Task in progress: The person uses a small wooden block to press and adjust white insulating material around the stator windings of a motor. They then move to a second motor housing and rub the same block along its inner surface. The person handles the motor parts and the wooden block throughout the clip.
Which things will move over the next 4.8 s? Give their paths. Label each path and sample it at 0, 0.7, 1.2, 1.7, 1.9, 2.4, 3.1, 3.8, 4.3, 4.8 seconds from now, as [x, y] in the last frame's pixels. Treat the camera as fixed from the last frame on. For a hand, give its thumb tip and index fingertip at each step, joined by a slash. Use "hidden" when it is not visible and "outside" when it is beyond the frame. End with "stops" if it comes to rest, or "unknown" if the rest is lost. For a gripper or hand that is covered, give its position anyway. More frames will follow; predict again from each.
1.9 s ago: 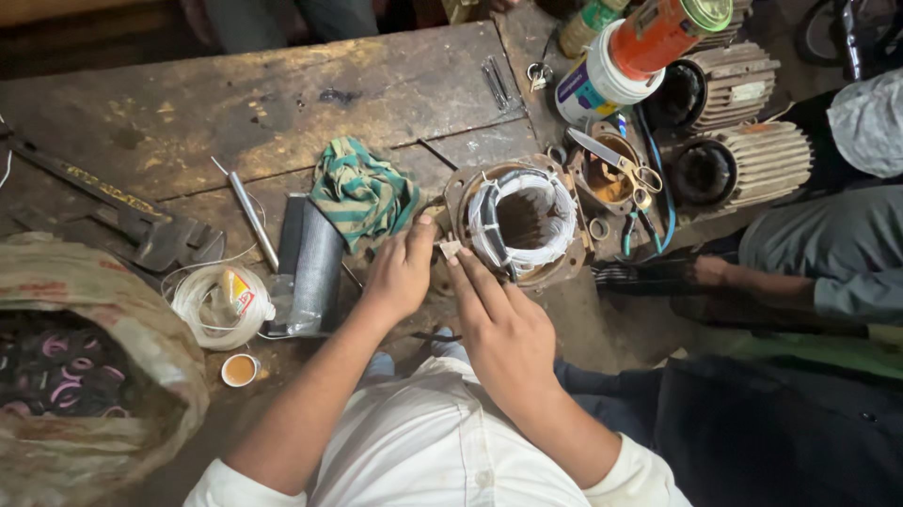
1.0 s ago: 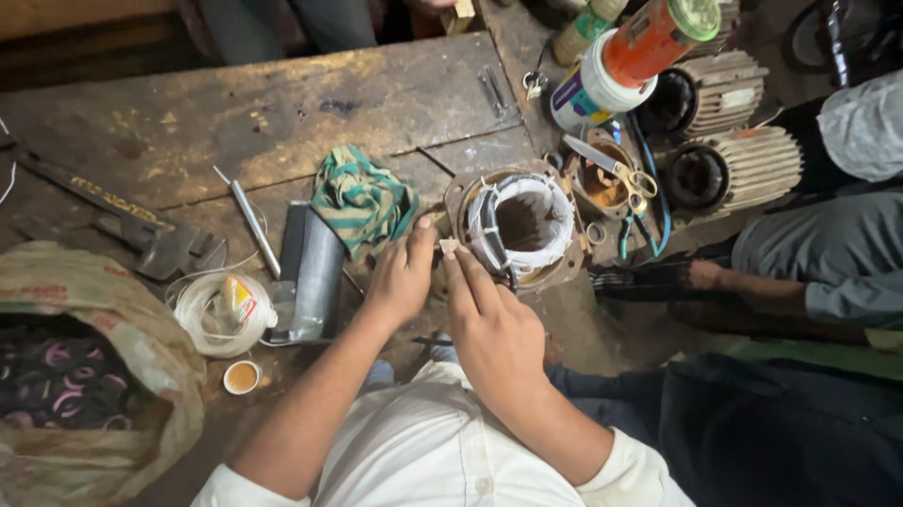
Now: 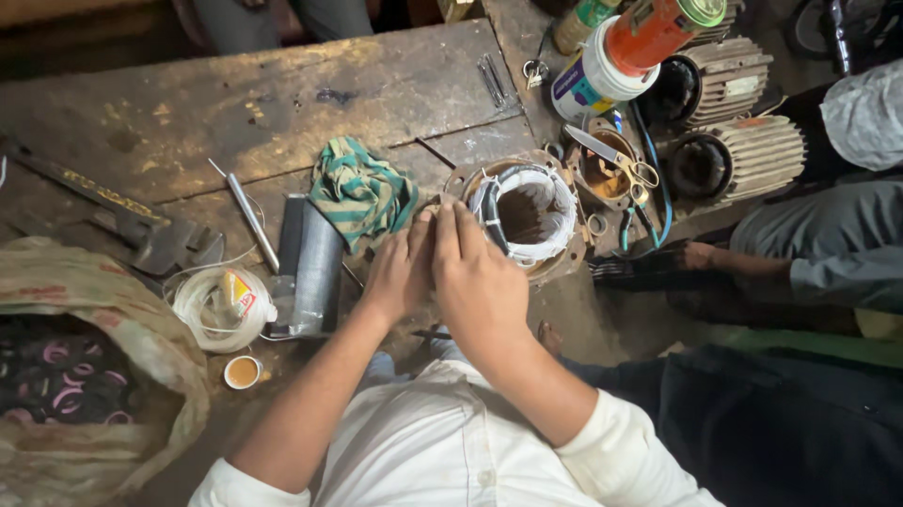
small wooden block: [449, 201] [448, 224] [447, 207] [445, 211] [444, 212] [441, 217] hidden hidden hidden hidden
left hand: [442, 236]/[438, 196] [439, 233]/[441, 195] [434, 235]/[441, 202] [441, 235]/[439, 212] [443, 240]/[434, 197] [450, 250]/[445, 205] [451, 258]/[440, 209] [440, 245]/[432, 205] [438, 249]/[433, 231] [422, 222]/[433, 236]
right hand: [453, 268]/[455, 214] [446, 265]/[448, 208] [447, 265]/[448, 210] [452, 260]/[459, 205] [444, 248]/[449, 199] [439, 250]/[441, 194] [443, 253]/[454, 203] [438, 248]/[446, 198] [446, 242]/[458, 188] [449, 241]/[455, 189]

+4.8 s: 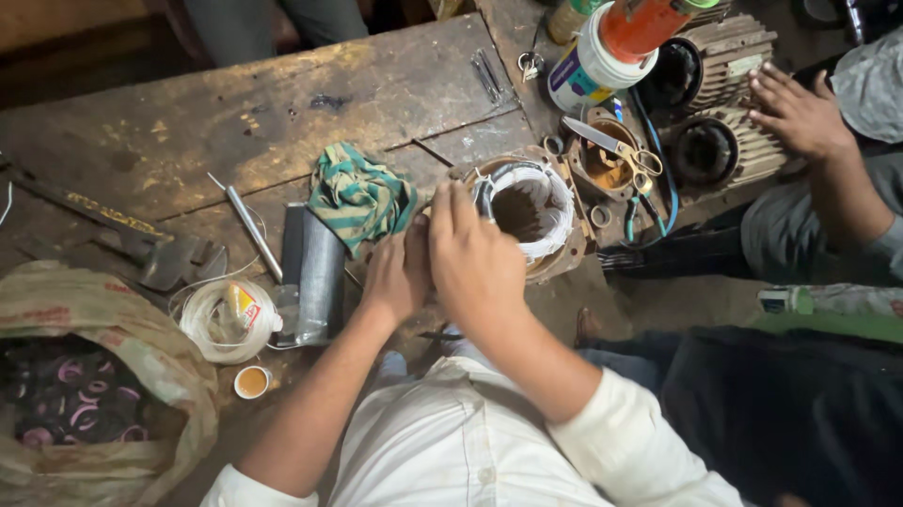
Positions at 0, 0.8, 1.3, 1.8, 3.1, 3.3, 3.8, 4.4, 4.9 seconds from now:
small wooden block: hidden [609, 329] [565, 262] [575, 282] [561, 238] [560, 222] [557, 242] [552, 212] [554, 206]
left hand: [422, 225]/[435, 238] [446, 188]/[448, 163] [422, 130]/[401, 133] [451, 133]/[432, 126] [457, 146]/[429, 171] [461, 144]/[430, 169] [460, 148]/[427, 179] [460, 158]/[430, 189] [438, 150]/[410, 163]
right hand: [449, 242]/[453, 190] [625, 326]/[616, 301] [561, 285]/[568, 260] [566, 288]/[586, 267] [550, 267]/[565, 234] [552, 264]/[564, 229] [555, 257]/[565, 220] [558, 230]/[554, 187] [551, 213]/[539, 174]

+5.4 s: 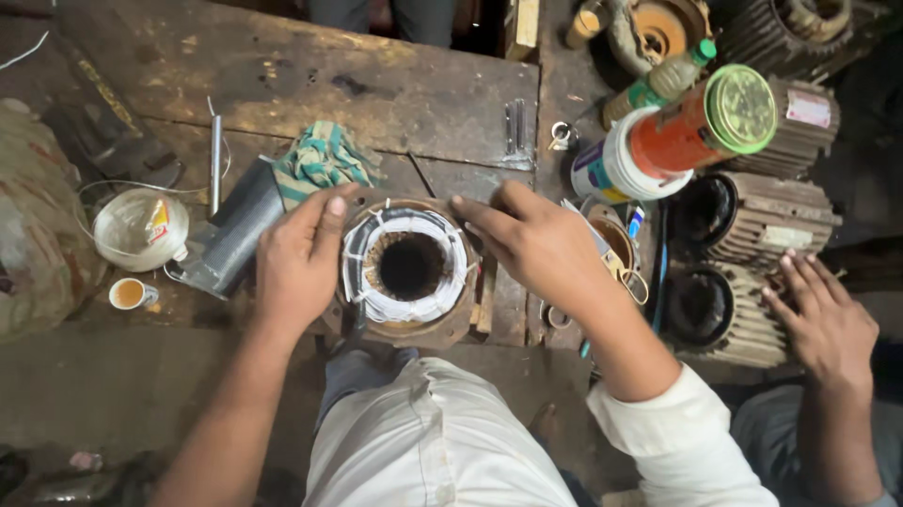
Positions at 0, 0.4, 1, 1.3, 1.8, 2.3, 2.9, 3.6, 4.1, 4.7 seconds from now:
small wooden block: [466, 213] [474, 217] [421, 205] [404, 207] [441, 189] [421, 208] [403, 216] [421, 201] [534, 213] [584, 267]
left hand: [341, 198]/[349, 184] [349, 211]/[354, 212] [352, 225]/[359, 218] [358, 232]/[361, 220] [361, 230]/[360, 214] [361, 229]/[362, 213] [361, 226]/[359, 207] [359, 222]/[357, 201] [366, 218]/[363, 199] [354, 295]/[352, 276]
right hand: [476, 233]/[458, 202] [493, 232]/[469, 205] [457, 227]/[422, 196] [440, 225]/[399, 198] [462, 213]/[410, 196] [468, 221]/[412, 209] [448, 226]/[398, 221] [446, 225]/[395, 217] [551, 227]/[519, 205] [592, 283]/[592, 251]

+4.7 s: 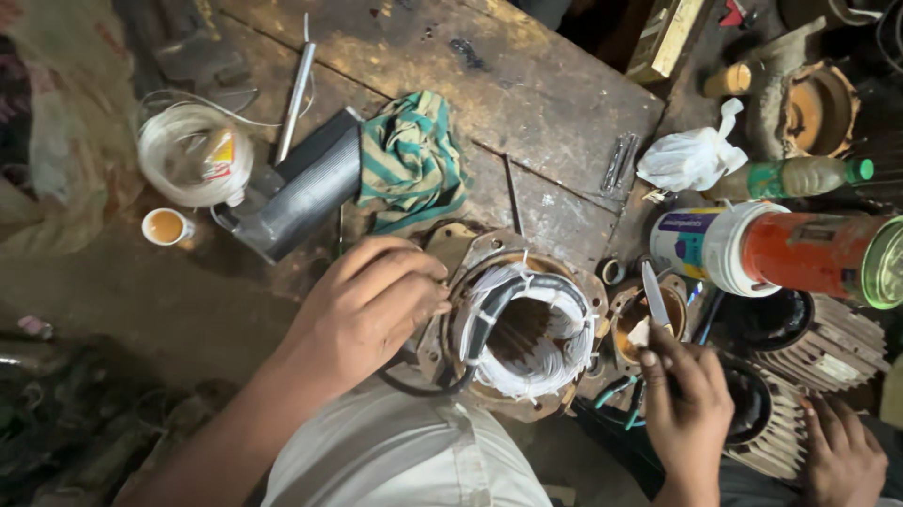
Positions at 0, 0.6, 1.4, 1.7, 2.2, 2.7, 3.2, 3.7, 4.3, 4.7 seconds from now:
small wooden block: [643, 335] [561, 417] [446, 299] [450, 296] [449, 315] [449, 302] [452, 283] [446, 306] [448, 281] [450, 276]
left hand: [427, 312]/[434, 296] [463, 259]/[464, 225] [444, 257]/[437, 250] [442, 260]/[429, 252] [436, 282]/[436, 259] [435, 275]/[433, 263] [434, 271]/[431, 257] [426, 270]/[432, 256] [423, 265]/[421, 252] [420, 254]/[422, 248]
right hand: [646, 354]/[659, 324] [562, 440]/[569, 413] [424, 361]/[451, 307] [436, 356]/[456, 303] [446, 353]/[465, 316] [427, 340]/[455, 300] [433, 333]/[461, 288] [424, 341]/[458, 300] [427, 328]/[474, 274] [423, 330]/[473, 275]

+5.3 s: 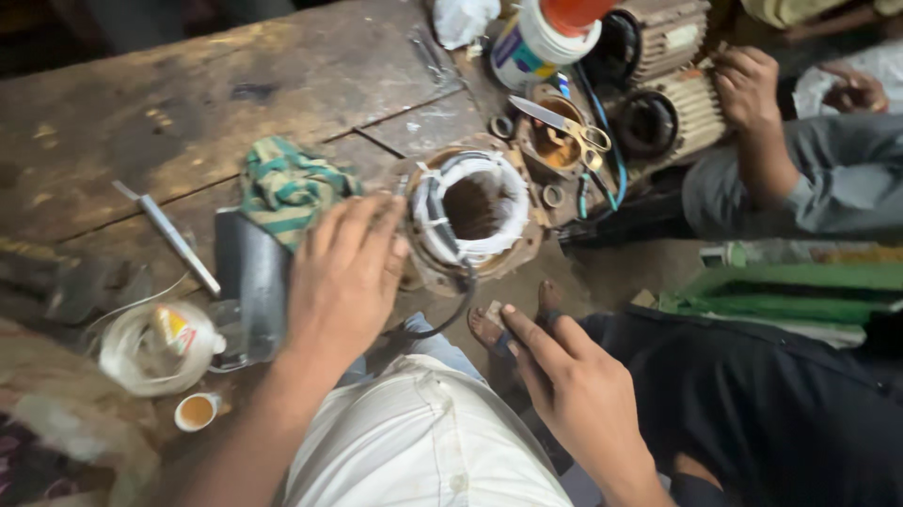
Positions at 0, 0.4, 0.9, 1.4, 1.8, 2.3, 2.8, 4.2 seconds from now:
small wooden block: [498, 314] [564, 312] [598, 235] [525, 208] [526, 219] [533, 246] [553, 201] [546, 260]
small paper cup of tea: [198, 411] [198, 411] [198, 411] [198, 411] [198, 411] [198, 411] [198, 411] [243, 389]
left hand: [404, 245]/[398, 202] [381, 245]/[368, 230] [486, 307]/[472, 288] [535, 288]/[517, 245] [510, 330]/[489, 334] [472, 344]/[452, 349] [400, 362]/[385, 370] [276, 401]/[224, 367]
right hand: [517, 350]/[509, 308] [570, 334]/[574, 303] [610, 260]/[613, 227] [546, 226]/[535, 188] [538, 240]/[520, 208] [546, 257]/[528, 229] [571, 209]/[563, 181] [553, 268]/[558, 250]

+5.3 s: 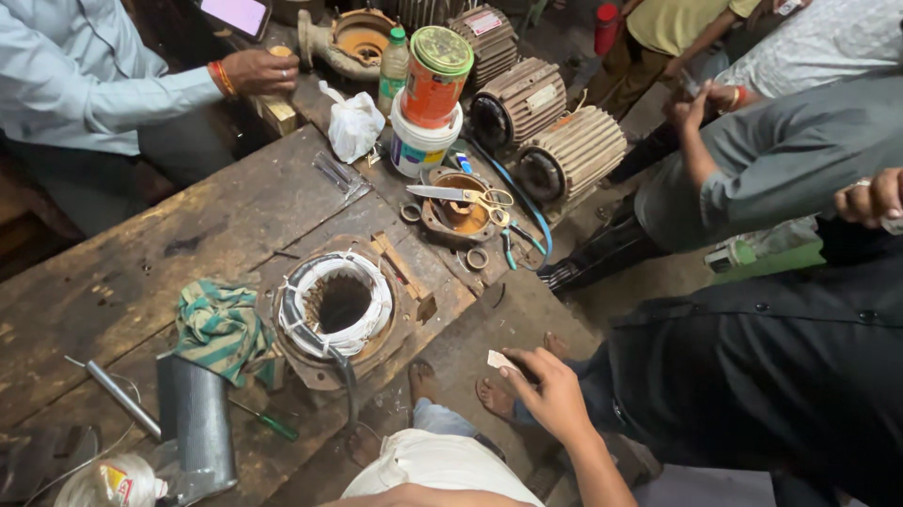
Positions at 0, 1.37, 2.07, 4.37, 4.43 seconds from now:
small wooden block: [501, 362] [494, 363] [484, 308] [471, 327] [470, 329]
right hand: [504, 372]/[507, 352] [500, 374]/[502, 355] [489, 323]/[491, 302] [479, 337]/[476, 317] [478, 340]/[476, 320]

